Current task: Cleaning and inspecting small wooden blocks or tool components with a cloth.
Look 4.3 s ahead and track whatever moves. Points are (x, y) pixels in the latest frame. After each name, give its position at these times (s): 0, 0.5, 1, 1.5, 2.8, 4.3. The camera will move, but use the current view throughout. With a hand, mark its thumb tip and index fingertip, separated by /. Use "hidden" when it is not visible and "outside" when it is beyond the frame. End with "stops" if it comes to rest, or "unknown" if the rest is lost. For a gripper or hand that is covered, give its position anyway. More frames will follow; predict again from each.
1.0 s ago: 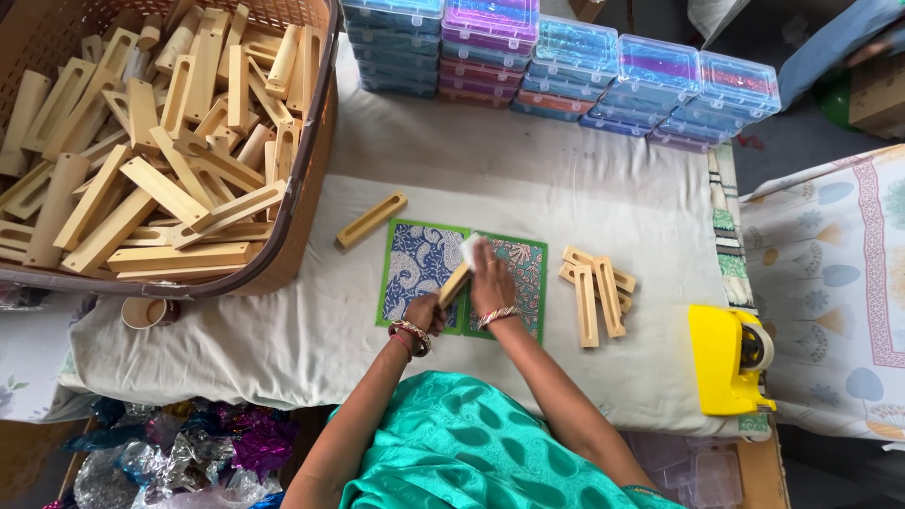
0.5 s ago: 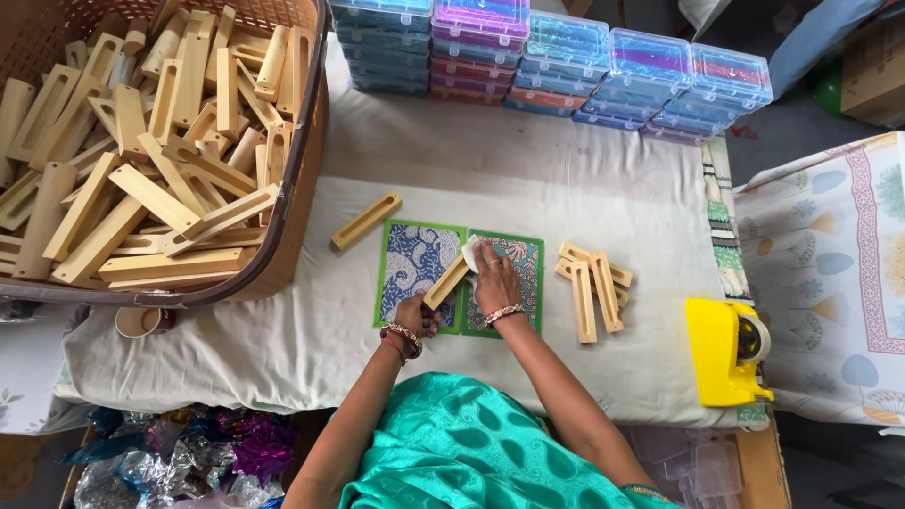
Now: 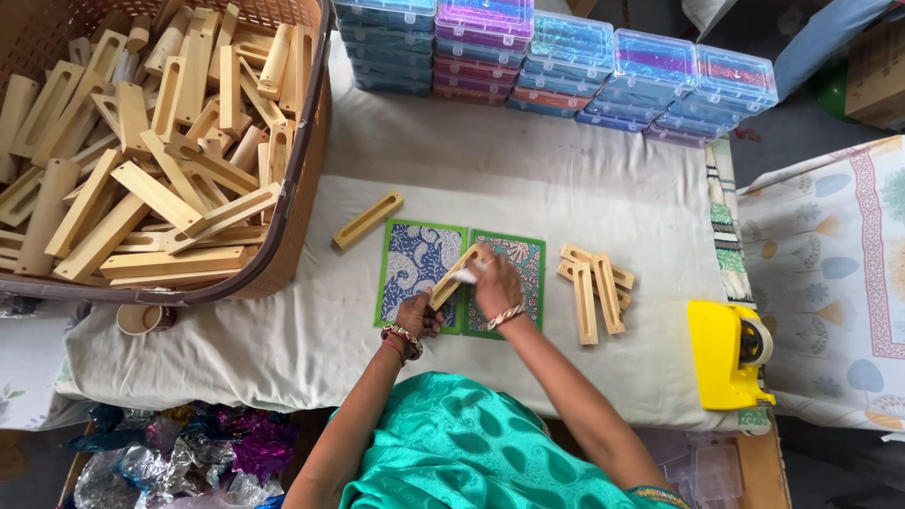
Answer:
slotted wooden block: (455, 277) (456, 276) (456, 275) (461, 280) (487, 287) (455, 283)
white wiping cloth: (468, 271) (446, 290) (432, 278) (489, 273) (502, 316) (439, 294)
left hand: (428, 286)/(436, 305) (425, 285)/(437, 303) (420, 285)/(434, 303) (433, 292)/(443, 306) (468, 307)/(459, 281) (417, 282)/(440, 301)
right hand: (485, 275)/(463, 266) (459, 296)/(456, 277) (446, 315)/(432, 287) (485, 266)/(487, 242) (502, 290)/(507, 264) (444, 335)/(433, 304)

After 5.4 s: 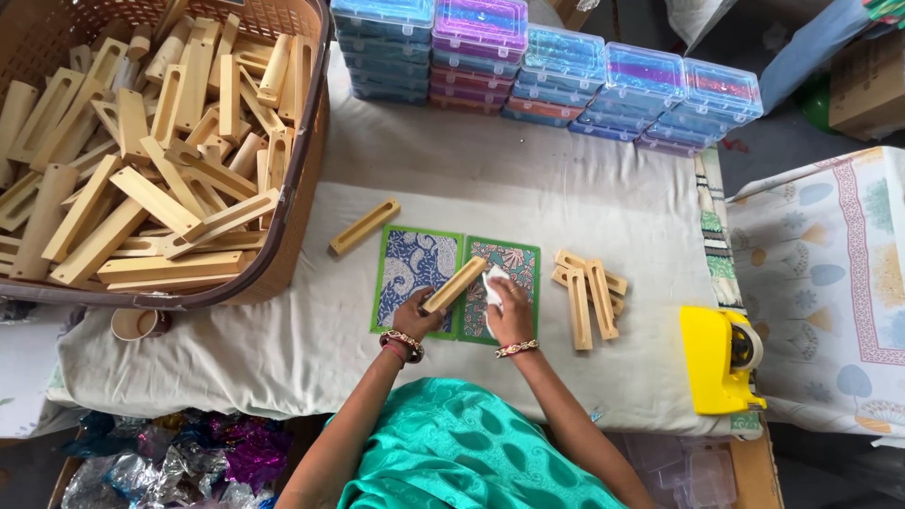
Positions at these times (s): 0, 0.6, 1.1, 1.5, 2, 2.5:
white wiping cloth: (495, 287) (448, 296) (457, 297) (445, 291) (490, 274) (484, 285)
right hand: (494, 304)/(490, 282) (439, 334)/(437, 312) (461, 315)/(460, 290) (451, 323)/(432, 298) (484, 294)/(481, 271) (482, 302)/(480, 279)

